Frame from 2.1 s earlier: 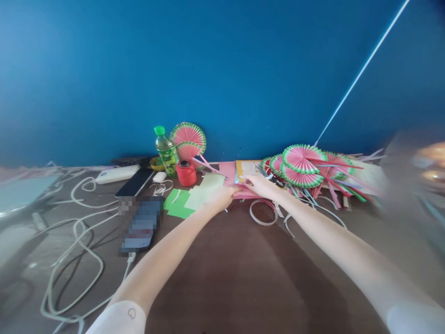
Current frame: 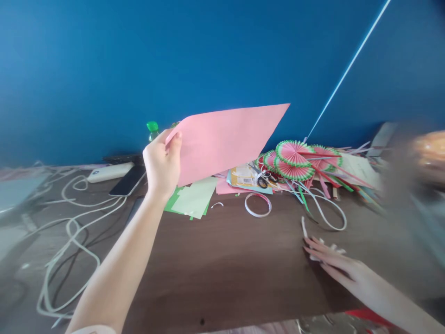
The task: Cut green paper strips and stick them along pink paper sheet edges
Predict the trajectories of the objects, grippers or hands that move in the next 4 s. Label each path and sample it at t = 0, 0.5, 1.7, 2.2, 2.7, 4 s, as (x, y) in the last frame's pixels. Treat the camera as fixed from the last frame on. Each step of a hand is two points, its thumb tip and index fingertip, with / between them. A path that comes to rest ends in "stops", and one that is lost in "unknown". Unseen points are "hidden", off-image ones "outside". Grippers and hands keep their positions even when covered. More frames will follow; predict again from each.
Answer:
large pink paper sheet: (226, 142) (243, 163) (244, 231) (242, 244) (241, 236) (252, 244)
thin white tape roll: (258, 205) (258, 205) (258, 205) (258, 205) hidden (238, 166)
left hand: (182, 133)/(188, 138) (203, 160)/(207, 158) (193, 264)/(219, 260) (163, 274)/(197, 264) (174, 266)/(203, 257) (185, 269)/(211, 260)

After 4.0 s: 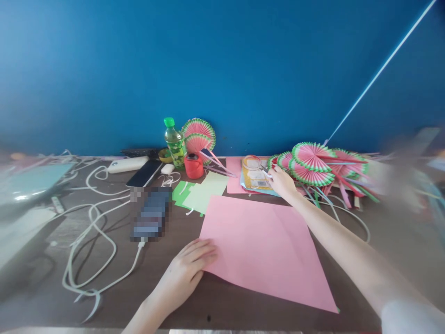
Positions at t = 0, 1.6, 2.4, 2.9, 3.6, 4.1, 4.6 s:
large pink paper sheet: (263, 246) (245, 219) (261, 245) (258, 233) stops
left hand: (195, 263)/(220, 257) (191, 241)/(200, 237) (213, 208)/(234, 206) (226, 216)/(227, 197) (227, 214)/(226, 197) (226, 212)/(226, 197) (223, 209)/(225, 199)
right hand: (270, 177)/(267, 177) (304, 235)/(290, 222) (249, 233)/(254, 238) (251, 210)/(250, 211) (248, 206)/(248, 203) (249, 207)/(249, 207) (245, 210)/(248, 207)

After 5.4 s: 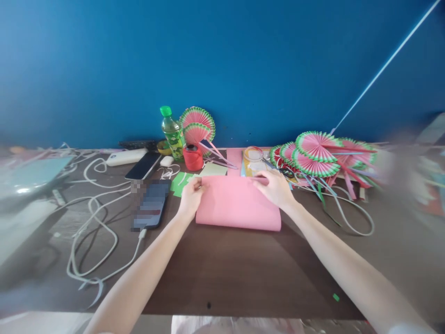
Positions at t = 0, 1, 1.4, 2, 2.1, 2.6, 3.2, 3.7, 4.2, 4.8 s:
large pink paper sheet: (238, 202) (234, 196) (234, 196) (233, 197) (233, 197) (233, 197) (233, 196) (246, 210) stops
left hand: (211, 185)/(208, 183) (204, 181)/(203, 177) (203, 180)/(202, 174) (203, 181)/(201, 174) (202, 181)/(201, 174) (202, 181)/(201, 176) (202, 181)/(200, 176) (210, 194)/(214, 194) (219, 197)/(226, 195) (220, 201)/(226, 194)
right hand: (252, 181)/(253, 179) (260, 178)/(258, 179) (260, 179)/(258, 178) (260, 179)/(257, 178) (259, 180)/(257, 178) (260, 179)/(258, 178) (260, 179)/(258, 180) (272, 192)/(272, 194) (269, 192)/(256, 190) (251, 248)/(240, 231)

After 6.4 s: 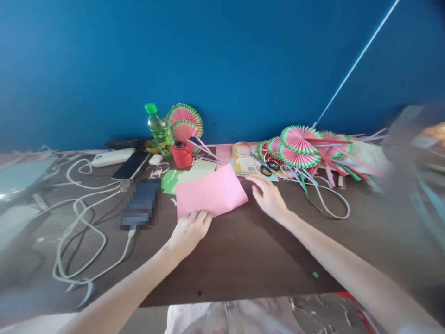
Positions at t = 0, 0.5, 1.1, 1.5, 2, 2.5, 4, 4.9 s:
large pink paper sheet: (211, 193) (201, 192) (228, 170) (220, 172) (225, 178) (225, 179) (224, 181) (226, 176)
left hand: (201, 221)/(207, 222) (193, 212)/(196, 217) (221, 191)/(222, 195) (219, 198)/(221, 199) (219, 205)/(223, 200) (220, 208)/(224, 201) (218, 201)/(217, 201) (221, 193)/(222, 194)
right hand: (254, 189)/(243, 182) (258, 173)/(250, 172) (269, 167)/(265, 158) (246, 188)/(230, 182) (235, 205)/(224, 198) (233, 205)/(225, 199) (250, 193)/(251, 198) (231, 191)/(231, 195)

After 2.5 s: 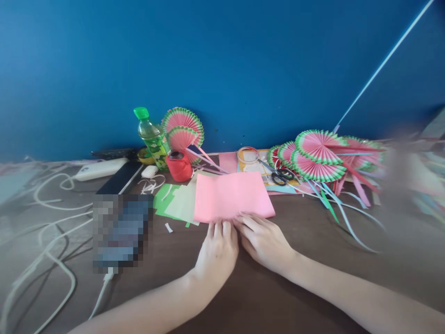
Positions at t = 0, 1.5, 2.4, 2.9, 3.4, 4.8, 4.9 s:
large pink paper sheet: (232, 197) (231, 199) (233, 193) (238, 189) (237, 190) (223, 193) (223, 192)
left hand: (227, 237)/(231, 225) (224, 227)/(223, 226) (228, 215)/(229, 215) (197, 196)/(196, 196) (233, 212)/(232, 211) (218, 208)/(221, 209) (219, 208)/(222, 211)
right hand: (243, 233)/(233, 224) (265, 216)/(267, 223) (240, 214)/(240, 218) (244, 207)/(243, 211) (242, 210)/(238, 210) (265, 194)/(260, 191) (265, 193)/(261, 193)

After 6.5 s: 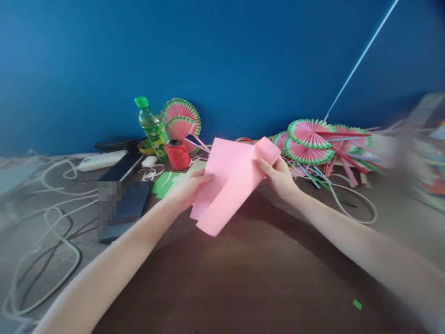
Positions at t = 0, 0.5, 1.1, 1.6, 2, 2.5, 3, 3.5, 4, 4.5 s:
large pink paper sheet: (231, 183) (255, 209) (245, 230) (240, 237) (240, 237) (241, 239) (241, 237) (242, 233) stops
right hand: (258, 159)/(255, 148) (265, 162)/(275, 168) (249, 183)/(256, 180) (242, 193)/(234, 187) (242, 195)/(229, 189) (244, 195)/(229, 186) (242, 193)/(233, 188) (240, 199)/(235, 185) stops

